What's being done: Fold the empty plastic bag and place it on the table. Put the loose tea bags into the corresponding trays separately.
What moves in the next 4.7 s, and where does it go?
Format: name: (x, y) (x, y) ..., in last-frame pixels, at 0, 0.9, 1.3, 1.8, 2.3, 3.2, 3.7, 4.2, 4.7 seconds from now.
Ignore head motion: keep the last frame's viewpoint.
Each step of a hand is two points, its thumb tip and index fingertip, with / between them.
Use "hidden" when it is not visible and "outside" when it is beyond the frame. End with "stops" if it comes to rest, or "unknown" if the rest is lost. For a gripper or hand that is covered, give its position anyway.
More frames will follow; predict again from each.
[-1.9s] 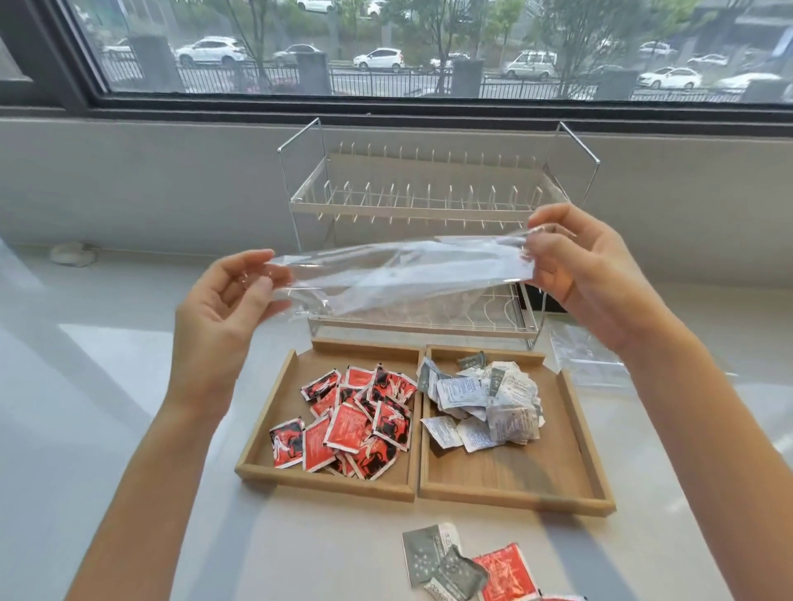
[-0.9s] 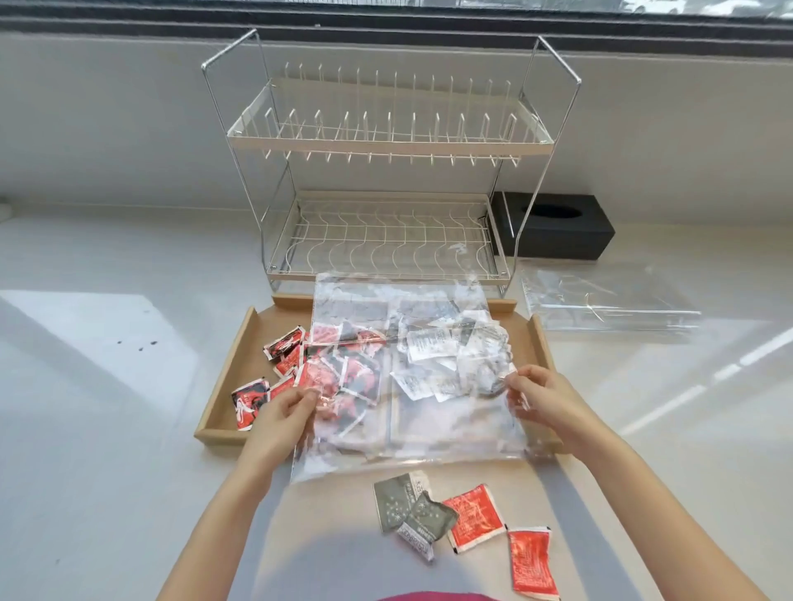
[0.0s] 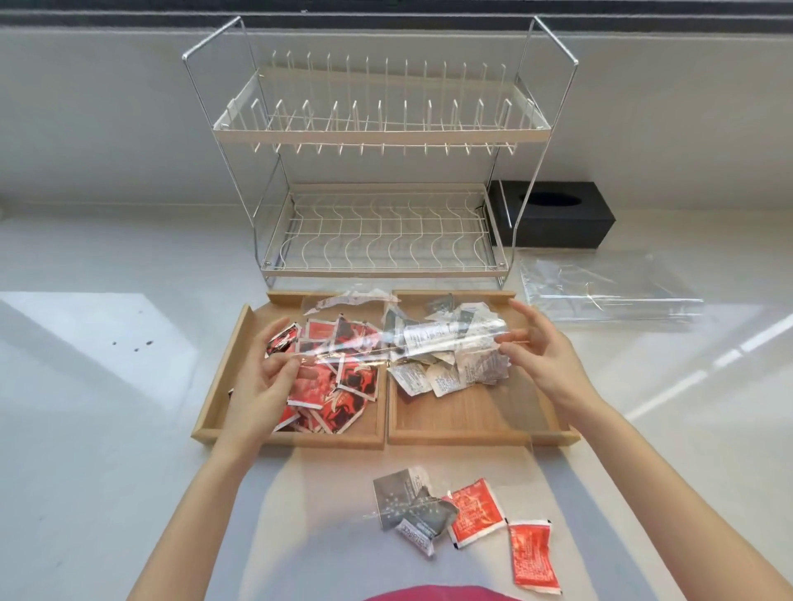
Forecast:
clear plastic bag: (396, 347) (432, 357) (566, 342) (679, 316) (629, 281) (605, 295) (614, 310) stops
left hand: (296, 360)/(297, 321) (320, 315)/(337, 318) (449, 272)/(463, 265) (591, 282)/(591, 258) (585, 247)/(559, 223) (572, 261)/(547, 234) (558, 313)/(523, 284) (517, 452)/(489, 427) (483, 496)/(473, 463)
right hand: (501, 345)/(503, 300) (569, 282)/(571, 289) (719, 264)/(722, 274) outside (722, 221)/(705, 225) (639, 278)/(633, 249) (615, 332)/(605, 288) (544, 447)/(522, 425) (518, 519)/(510, 500)

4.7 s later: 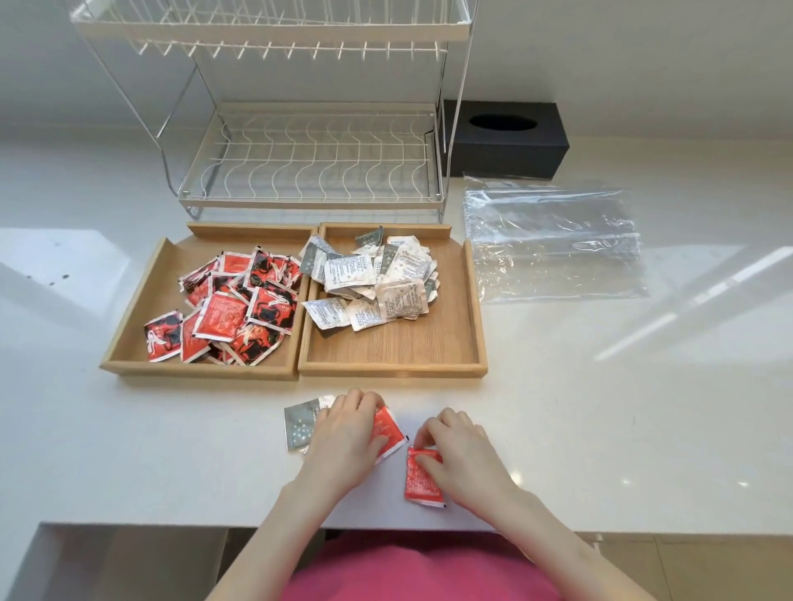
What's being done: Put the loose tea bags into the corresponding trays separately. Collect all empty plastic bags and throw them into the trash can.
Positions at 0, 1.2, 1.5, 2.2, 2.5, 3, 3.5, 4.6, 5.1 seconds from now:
red tea bag: (385, 434) (219, 316) (207, 298) stops
red tea bag: (424, 477) (285, 317) (250, 313) (266, 333) stops
flat gray tea bag: (305, 423) (305, 423) (305, 423) (305, 422) (312, 418) (299, 400) (338, 336) stops
crumpled gray tea bag: (335, 450) (335, 450) (335, 450) (332, 459) (330, 454) (349, 415) (399, 333) (403, 327) (403, 327)
left hand: (386, 422)/(383, 393) (206, 311)/(202, 290) (191, 310)/(185, 282) (305, 415)/(314, 384) (317, 410)/(317, 387) (300, 381)/(294, 375) (340, 310)/(349, 283) (511, 300)/(499, 268) (545, 313)/(522, 315)
right hand: (417, 442)/(415, 426) (287, 317)/(290, 291) (260, 332)/(264, 290) (318, 455)/(320, 412) (322, 451)/(328, 419) (340, 406)/(342, 407) (392, 318)/(395, 293) (553, 299)/(556, 249) (578, 231)/(574, 195)

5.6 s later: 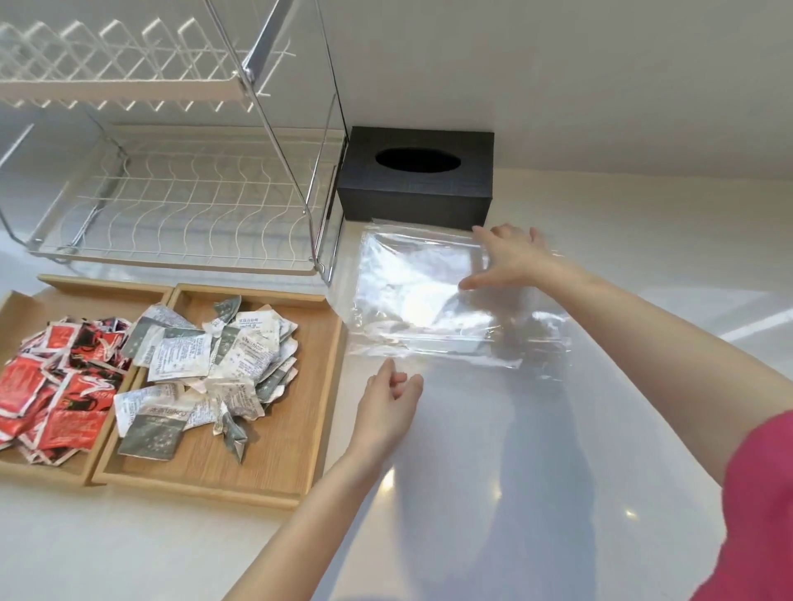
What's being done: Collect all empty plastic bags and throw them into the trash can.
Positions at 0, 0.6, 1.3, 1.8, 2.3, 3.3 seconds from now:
clear plastic bag: (440, 297) (448, 323) (373, 483) outside outside outside
clear plastic bag: (440, 279) (455, 310) (373, 471) outside outside outside
left hand: (421, 372)/(412, 372) (419, 344)/(417, 343) (308, 513)/(297, 495) outside outside outside
right hand: (460, 283)/(475, 227) (487, 303)/(507, 291) (424, 499)/(427, 473) outside outside outside

